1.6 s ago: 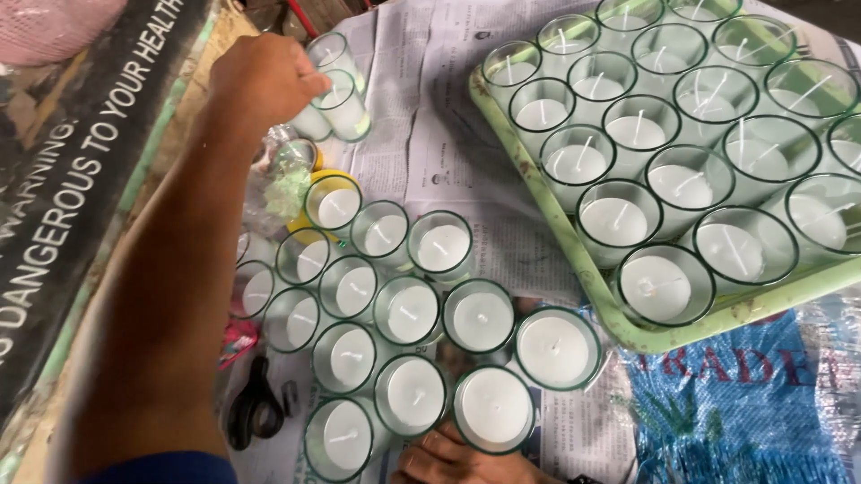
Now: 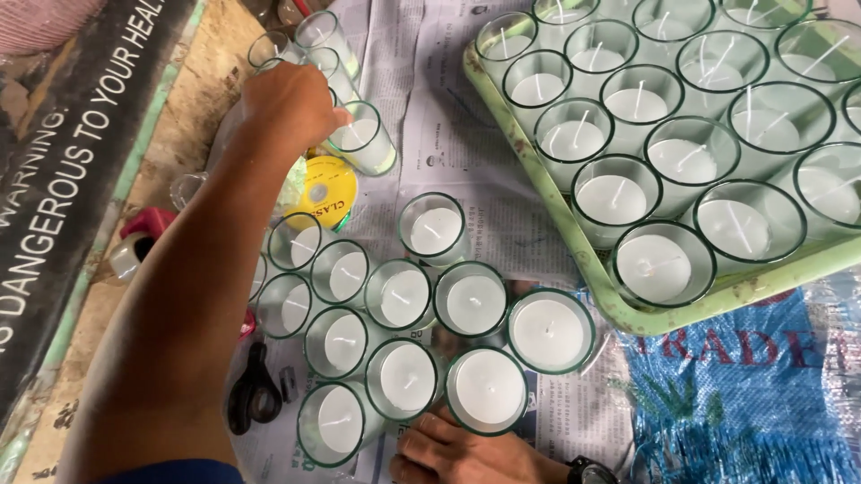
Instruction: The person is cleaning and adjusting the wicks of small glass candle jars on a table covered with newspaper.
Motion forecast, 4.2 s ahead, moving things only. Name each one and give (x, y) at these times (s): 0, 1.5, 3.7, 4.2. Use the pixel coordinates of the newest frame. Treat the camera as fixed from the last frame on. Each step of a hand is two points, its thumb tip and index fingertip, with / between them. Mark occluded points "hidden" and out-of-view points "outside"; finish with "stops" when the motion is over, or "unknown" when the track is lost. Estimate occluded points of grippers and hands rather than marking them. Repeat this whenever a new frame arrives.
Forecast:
glass candle jar: (398, 294) (398, 294) (398, 294) (402, 276)
glass candle jar: (432, 226) (370, 88) (364, 82) (364, 82)
glass candle jar: (362, 136) (343, 138) stops
glass candle jar: (340, 272) (340, 272) (355, 31) (349, 43)
left hand: (349, 115)/(310, 106) (366, 70)/(353, 63) (349, 48)/(337, 30) (431, 325)/(431, 317)
right hand: (404, 457)/(400, 455) (411, 467)/(392, 456) (410, 455)/(410, 444) outside/(404, 480)

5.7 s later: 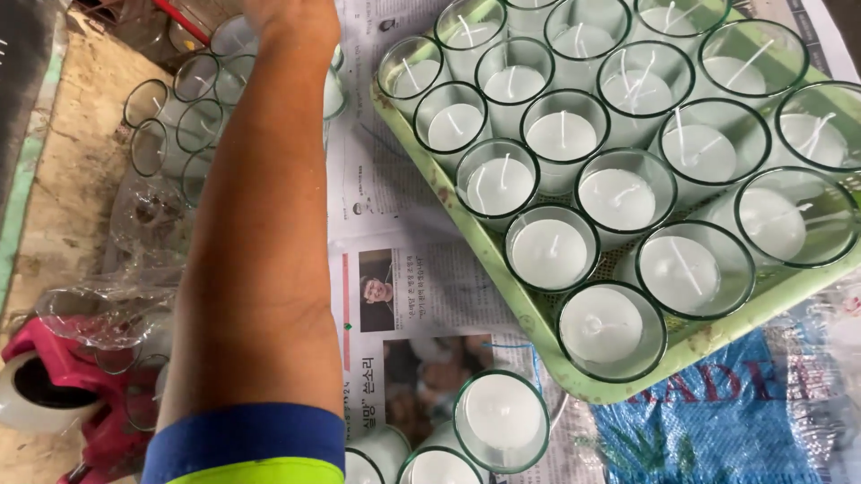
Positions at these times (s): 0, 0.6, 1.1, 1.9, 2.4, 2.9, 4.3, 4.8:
glass candle jar: (127, 332) (127, 332) (127, 332) (127, 332) (127, 332) (127, 332) (127, 332) (108, 335)
glass candle jar: (500, 418) (490, 413) (468, 390) (319, 157) (308, 166) stops
glass candle jar: (441, 469) (433, 482) (430, 457) (284, 198) (259, 195) stops

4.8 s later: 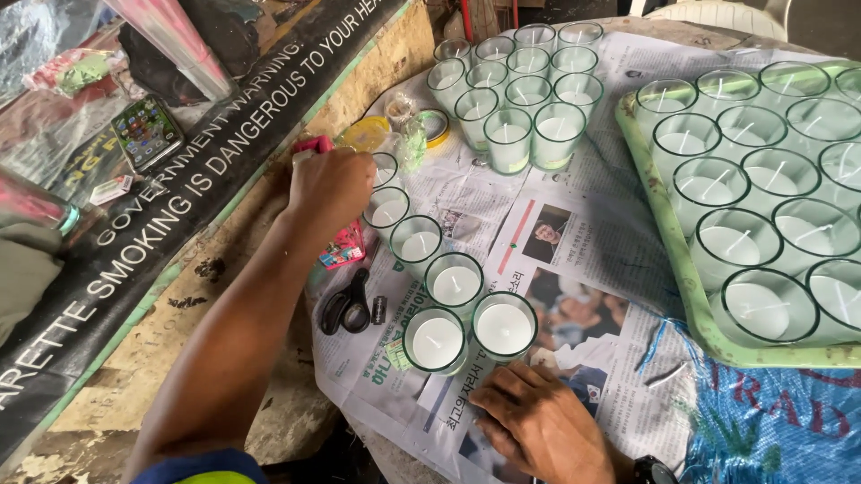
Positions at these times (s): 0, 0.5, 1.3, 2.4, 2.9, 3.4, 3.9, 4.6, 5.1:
glass candle jar: (504, 325) (504, 325) (504, 325) (504, 325) (504, 325) (504, 325) (506, 326) (518, 230) (511, 174)
glass candle jar: (436, 339) (436, 339) (436, 339) (436, 339) (436, 339) (436, 339) (442, 353) (472, 267) (482, 211)
glass candle jar: (455, 281) (455, 281) (455, 281) (453, 281) (473, 217) (450, 183) stops
glass candle jar: (416, 241) (416, 241) (416, 241) (431, 233) (475, 168) (468, 144) stops
glass candle jar: (386, 208) (389, 206) (395, 197) (424, 154) stops
glass candle jar: (382, 169) (386, 166) (422, 165) (443, 121) stops
left hand: (358, 180)/(365, 189) (392, 197)/(380, 176) (407, 177)/(398, 177) (452, 271)/(417, 261) (478, 200)/(455, 196) (455, 171)/(455, 149) (460, 332)/(491, 317) (484, 249)/(498, 243) (490, 197)/(495, 177)
right hand: (477, 421)/(474, 400) (477, 426)/(473, 399) (483, 424)/(481, 404) (482, 421)/(480, 400) (484, 422)/(482, 400) (487, 419)/(487, 397) (494, 409)/(492, 395) (507, 406)/(501, 394) (513, 405)/(513, 394)

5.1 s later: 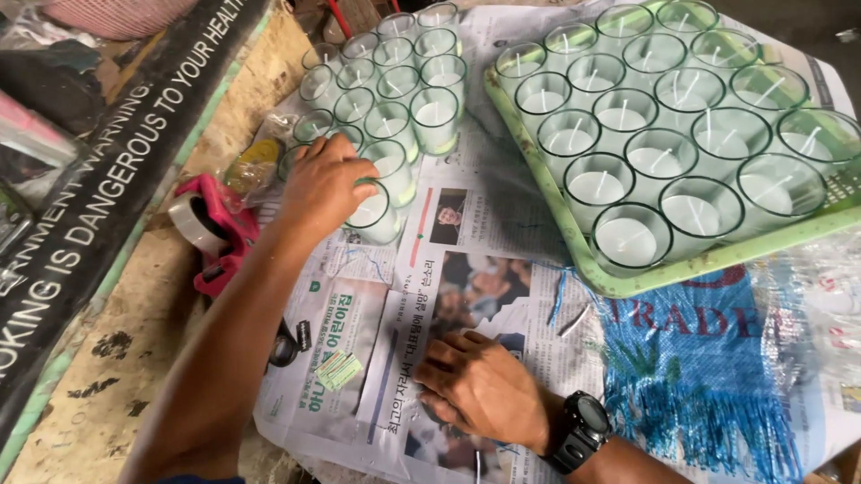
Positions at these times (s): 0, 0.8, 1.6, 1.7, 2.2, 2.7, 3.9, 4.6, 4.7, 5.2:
double-edge razor blade: (304, 335) (304, 335) (304, 335) (304, 335) (303, 347) (309, 419) (508, 296) (432, 251) (438, 258) (437, 259)
glass candle jar with wax drips: (631, 237) (631, 237) (631, 237) (631, 237) (631, 237) (631, 237) (631, 237) (627, 250) (624, 249) (555, 328)
left hand: (373, 195)/(372, 174) (406, 282)/(403, 284) (284, 370)/(276, 347) (279, 367)/(279, 347) (286, 366)/(281, 367) (316, 462)/(294, 416) (469, 309)/(473, 305) (391, 259)/(390, 261) (393, 263)/(395, 267) (395, 267)/(397, 272)
right hand: (420, 394)/(424, 382) (430, 382)/(420, 363) (431, 356)/(422, 334) (430, 360)/(425, 335) (423, 367)/(420, 345) (425, 370)/(422, 343) (497, 313)/(494, 310) (626, 283)/(629, 273) (618, 275)/(630, 270) (580, 333)/(557, 292)

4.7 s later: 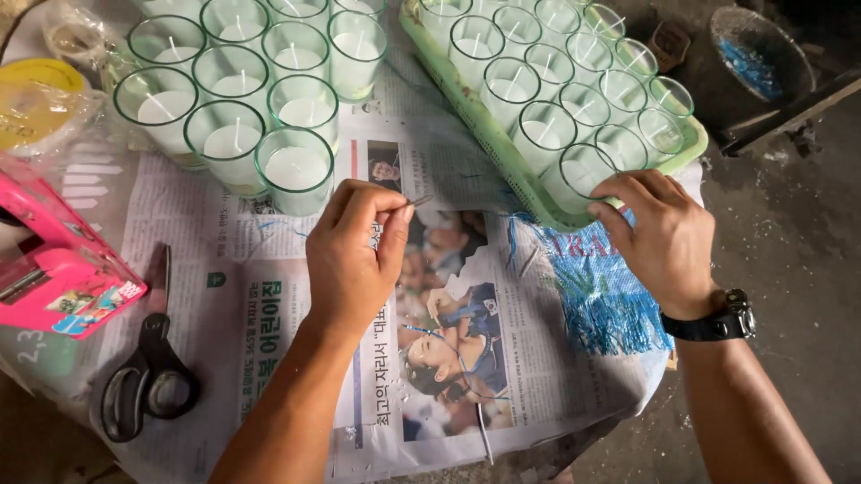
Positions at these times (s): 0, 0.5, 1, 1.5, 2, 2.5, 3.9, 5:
double-edge razor blade: (418, 202) (418, 205) (419, 219) (488, 246) (469, 235) (483, 251) stops
glass candle jar with wax drips: (583, 177) (579, 248) (484, 222) (485, 237) (477, 242) (482, 233) (483, 224) (478, 225)
left hand: (399, 204)/(399, 209) (401, 209)/(399, 217) (403, 217)/(401, 219) (469, 243)/(469, 248) (453, 237)/(450, 249) (470, 253)/(461, 260) (460, 253)/(462, 269) (461, 240)/(470, 257)
right hand: (594, 198)/(601, 193) (638, 238)/(596, 208) (517, 190)/(464, 191) (514, 202)/(457, 193) (502, 218)/(469, 210) (507, 207)/(461, 188) (508, 199)/(487, 206) (504, 195)/(453, 189)

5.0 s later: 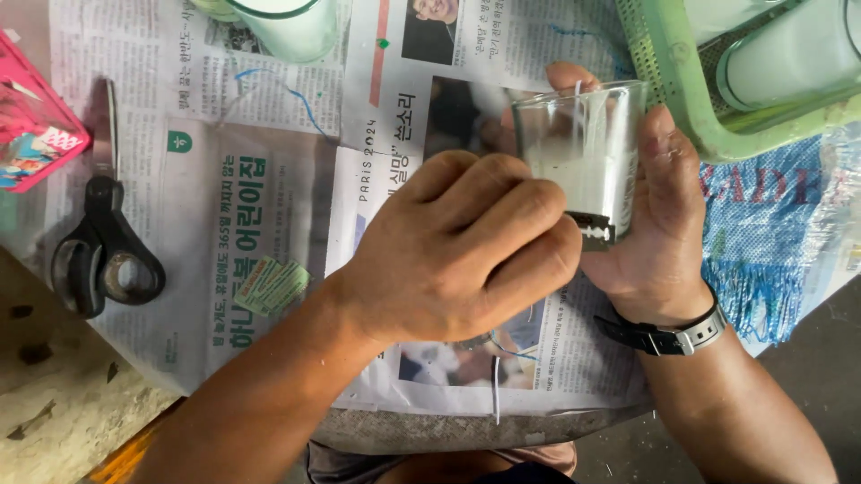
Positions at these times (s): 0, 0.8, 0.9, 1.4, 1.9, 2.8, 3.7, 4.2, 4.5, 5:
double-edge razor blade: (589, 230) (519, 138) (519, 139) (521, 144) (522, 154) (564, 176) (558, 174) (556, 177) (537, 158) (546, 163)
glass candle jar with wax drips: (581, 161) (553, 185) (552, 185) (553, 184) (561, 182) (576, 170) (570, 183) (568, 193) (563, 196) (560, 197)
left hand: (545, 198)/(553, 230) (488, 135)/(476, 163) (487, 132)/(472, 165) (491, 143)/(473, 174) (505, 148)/(493, 178) (530, 171)/(521, 198) (519, 171)/(525, 181) (506, 170)/(525, 184) (482, 147)/(507, 166) (509, 157)/(517, 173)
right hand: (662, 118)/(553, 78) (607, 159)/(564, 155) (602, 161)/(532, 90) (604, 157)/(542, 94) (619, 152)/(585, 154) (649, 126)/(582, 114) (637, 141)/(548, 105) (639, 147)/(534, 99) (624, 149)/(533, 120) (622, 150)/(523, 106)

